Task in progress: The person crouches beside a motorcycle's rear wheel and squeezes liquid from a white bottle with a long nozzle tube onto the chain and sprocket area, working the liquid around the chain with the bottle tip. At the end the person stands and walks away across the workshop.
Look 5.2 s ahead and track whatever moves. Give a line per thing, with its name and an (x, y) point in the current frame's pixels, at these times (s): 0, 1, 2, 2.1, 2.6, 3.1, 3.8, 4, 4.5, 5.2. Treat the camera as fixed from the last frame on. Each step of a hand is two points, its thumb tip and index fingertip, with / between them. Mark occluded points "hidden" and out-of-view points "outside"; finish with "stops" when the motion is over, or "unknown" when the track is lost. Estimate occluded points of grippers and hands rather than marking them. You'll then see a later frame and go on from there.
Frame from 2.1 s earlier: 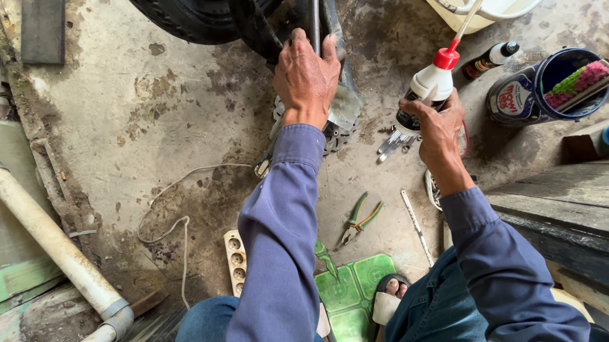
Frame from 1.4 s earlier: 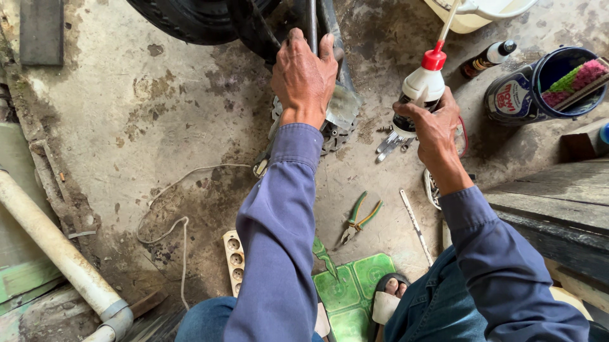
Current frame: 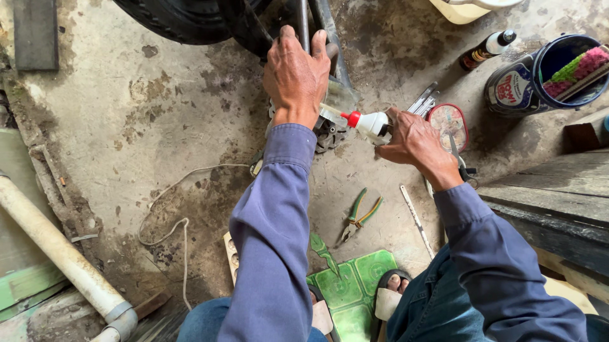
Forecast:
white squeeze bottle with red cap and nozzle tube: (378, 128) (423, 84) (440, 80) (439, 80) (436, 81) (433, 81) stops
right hand: (380, 154)/(388, 125) (400, 105)/(420, 73) (415, 91)/(436, 70) (414, 91)/(435, 69) (411, 92)/(433, 68) (407, 94)/(430, 71) stops

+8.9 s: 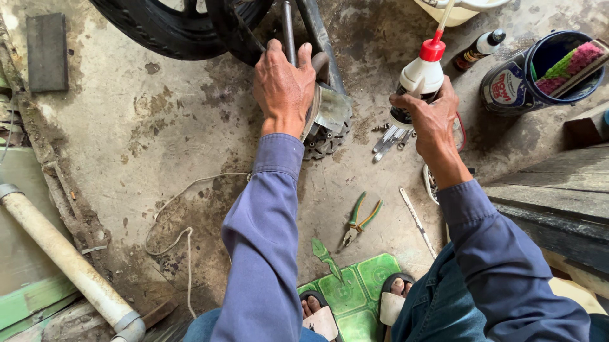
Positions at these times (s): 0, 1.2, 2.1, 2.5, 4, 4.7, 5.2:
white squeeze bottle with red cap and nozzle tube: (419, 85) (394, 114) (366, 128) (367, 127) (363, 130) (392, 123) (417, 82)
right hand: (393, 101)/(415, 77) (390, 140)/(398, 113) (376, 151)/(381, 125) (375, 149)/(380, 125) (371, 149)/(377, 130) (390, 153)/(395, 122) (392, 106)/(412, 73)

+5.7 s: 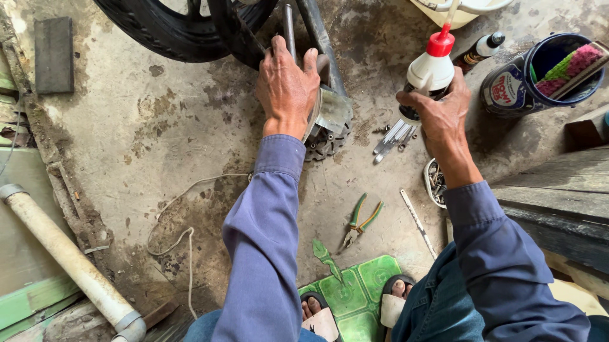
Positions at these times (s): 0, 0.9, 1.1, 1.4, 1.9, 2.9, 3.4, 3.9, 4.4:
white squeeze bottle with red cap and nozzle tube: (427, 80) (427, 80) (427, 80) (425, 80) (424, 80) (375, 126) (367, 130) stops
right hand: (401, 98)/(425, 70) (400, 95)/(425, 70) (399, 95)/(424, 71) (399, 96)/(425, 71) (397, 97)/(423, 72) (383, 149)/(388, 123) (377, 151)/(382, 130) stops

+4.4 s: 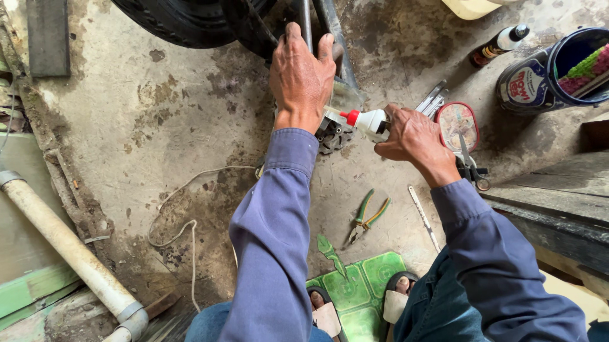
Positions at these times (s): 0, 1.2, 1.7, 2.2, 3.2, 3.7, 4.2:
white squeeze bottle with red cap and nozzle tube: (376, 123) (431, 79) (428, 78) (423, 80) (423, 80) (421, 83) (419, 83)
left hand: (330, 34)/(295, 26) (319, 23)/(298, 40) (322, 25)/(302, 39) (327, 26)/(302, 38) stops
right hand: (385, 146)/(390, 124) (406, 99)/(427, 63) (403, 100)/(424, 63) (398, 103)/(416, 68) (399, 102)/(416, 69) (396, 103)/(413, 72) (393, 104)/(413, 71)

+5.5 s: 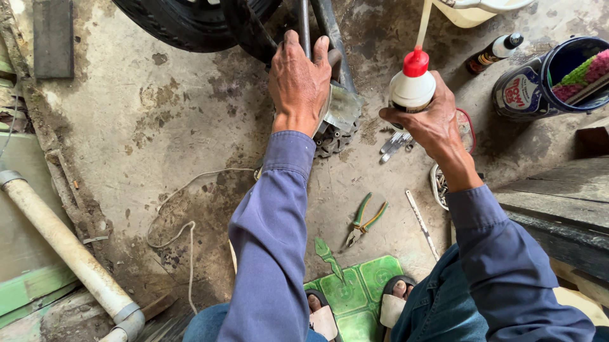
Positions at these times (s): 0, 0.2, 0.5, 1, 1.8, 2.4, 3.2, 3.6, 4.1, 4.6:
white squeeze bottle with red cap and nozzle tube: (411, 91) (412, 91) (407, 94) (404, 95) (407, 92) (399, 128) (374, 131) (373, 130) (379, 132) (429, 96)
right hand: (380, 113)/(407, 84) (383, 113)/(410, 84) (380, 116)/(407, 86) (378, 121)/(398, 89) (380, 118)/(406, 86) (403, 154)/(407, 125) (379, 153)/(391, 130) (379, 152)/(390, 129) (383, 159)/(391, 130) (409, 128)/(424, 91)

